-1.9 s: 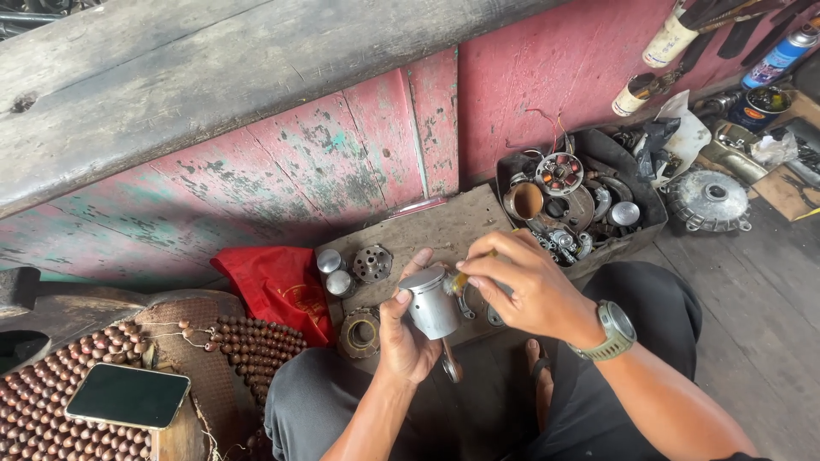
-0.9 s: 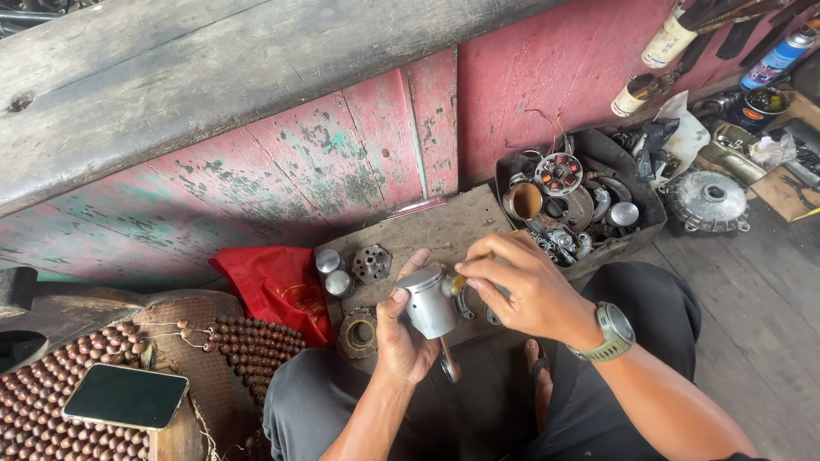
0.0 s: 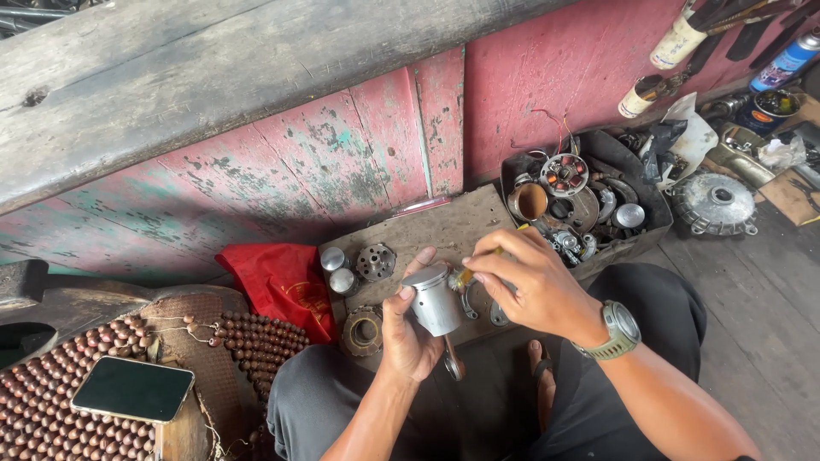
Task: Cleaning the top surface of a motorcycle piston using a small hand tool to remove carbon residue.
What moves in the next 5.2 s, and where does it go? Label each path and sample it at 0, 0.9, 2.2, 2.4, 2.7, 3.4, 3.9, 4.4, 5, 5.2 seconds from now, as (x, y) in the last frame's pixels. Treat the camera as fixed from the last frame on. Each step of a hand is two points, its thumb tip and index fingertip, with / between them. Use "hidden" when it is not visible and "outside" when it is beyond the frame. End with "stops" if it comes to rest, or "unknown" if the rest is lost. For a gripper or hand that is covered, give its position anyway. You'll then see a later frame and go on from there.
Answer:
yellow toothbrush: (465, 275) (464, 277) (461, 291) (462, 287) (461, 289) (457, 299) (458, 291) (457, 300) (459, 288) (453, 305)
right hand: (478, 273)/(469, 275) (477, 276)/(467, 268) (472, 285)/(461, 279) (474, 284)/(463, 276) (473, 284)/(463, 279) (468, 294)/(457, 297) (470, 286)/(455, 290) (468, 294)/(453, 298) (472, 282)/(462, 286) (466, 299)/(451, 303)

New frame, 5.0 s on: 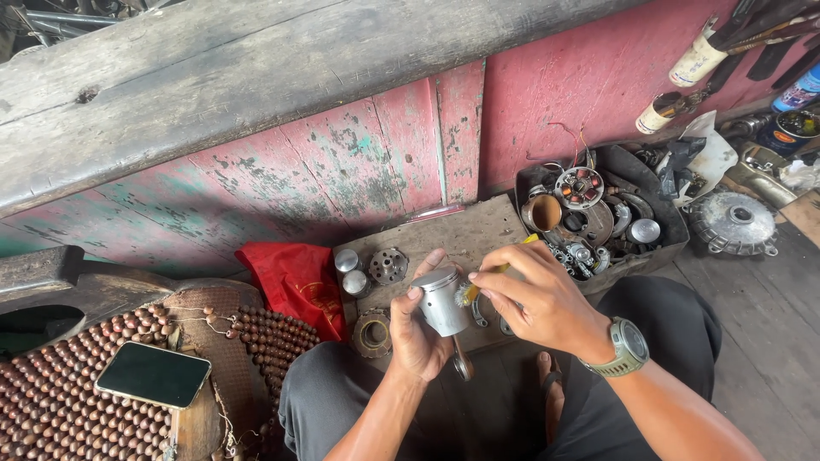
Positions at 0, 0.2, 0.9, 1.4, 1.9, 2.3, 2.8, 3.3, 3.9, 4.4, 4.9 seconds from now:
yellow toothbrush: (473, 291) (466, 307) (470, 295) (468, 303) (471, 292) (468, 299) (472, 294) (467, 300) (466, 305) (468, 300) (466, 298)
right hand: (486, 285)/(476, 289) (478, 301)/(464, 304) (483, 290)/(470, 292) (480, 296)/(467, 298) (484, 287)/(472, 289) (480, 294)/(467, 296) (485, 289)/(472, 292) (479, 295)/(468, 296) (477, 299)/(467, 302) (479, 294)/(470, 298) (479, 293)/(471, 296)

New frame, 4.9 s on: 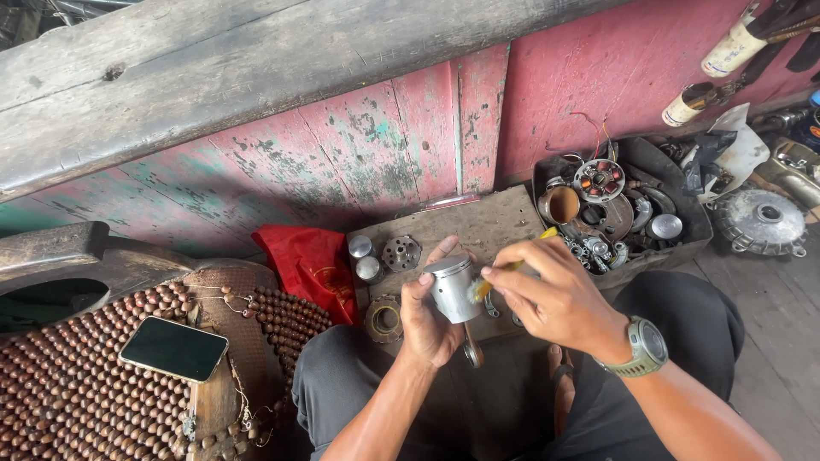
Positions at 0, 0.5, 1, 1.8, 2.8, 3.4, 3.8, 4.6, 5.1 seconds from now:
silver piston with connecting rod: (454, 291) (453, 289) (454, 291) (454, 290) (455, 289) (454, 288) (453, 288) (426, 306) (416, 317)
yellow toothbrush: (484, 287) (481, 296) (487, 281) (482, 296) (483, 292) (482, 297) (485, 288) (450, 309) (440, 303)
left hand: (431, 279)/(454, 238) (432, 280)/(453, 238) (431, 279)/(453, 238) (430, 279)/(452, 238) (430, 277)/(452, 239) (430, 278)/(451, 238) (428, 277)/(450, 237) (401, 292)/(422, 257) (389, 304)/(409, 269)
right hand: (497, 283)/(489, 285) (495, 290)/(485, 295) (501, 277)/(495, 283) (493, 291)/(486, 295) (494, 288)/(488, 293) (494, 291)/(488, 296) (497, 285)/(491, 288) (462, 300)/(451, 297) (454, 295)/(444, 294)

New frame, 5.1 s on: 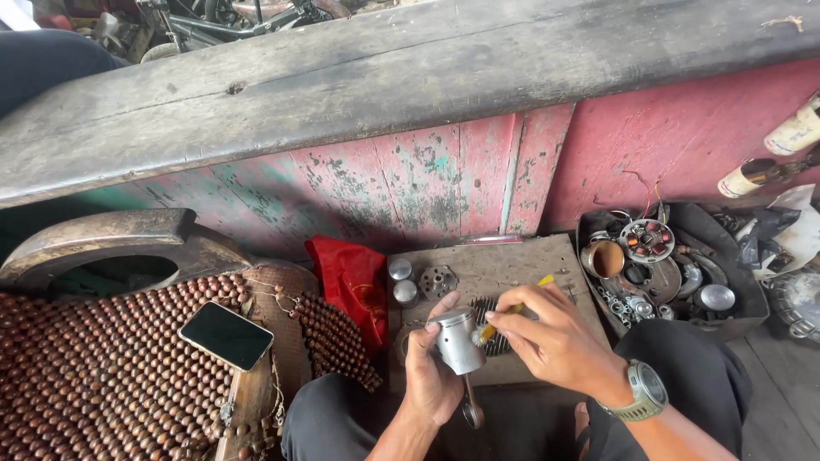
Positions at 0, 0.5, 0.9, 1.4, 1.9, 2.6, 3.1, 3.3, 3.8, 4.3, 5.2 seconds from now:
silver piston with connecting rod: (459, 342) (467, 338) (469, 336) (479, 330) stops
yellow toothbrush: (488, 330) (495, 338) (502, 325) (510, 334) (513, 333) (513, 335) (517, 329) (520, 324) (512, 341) (518, 326) (517, 331)
left hand: (436, 324)/(457, 294) (446, 319)/(465, 291) (447, 318)/(468, 290) (458, 311)/(476, 285) (463, 311)/(483, 285) stops
right hand: (502, 324)/(494, 322) (509, 328)/(499, 325) (516, 321)/(509, 317) (524, 330)/(513, 325) (531, 328)/(518, 323) (523, 332)/(514, 325) (529, 325)/(521, 319) (536, 319)/(524, 313) (525, 332)/(515, 328) (531, 322)/(523, 315) (527, 326)/(519, 320)

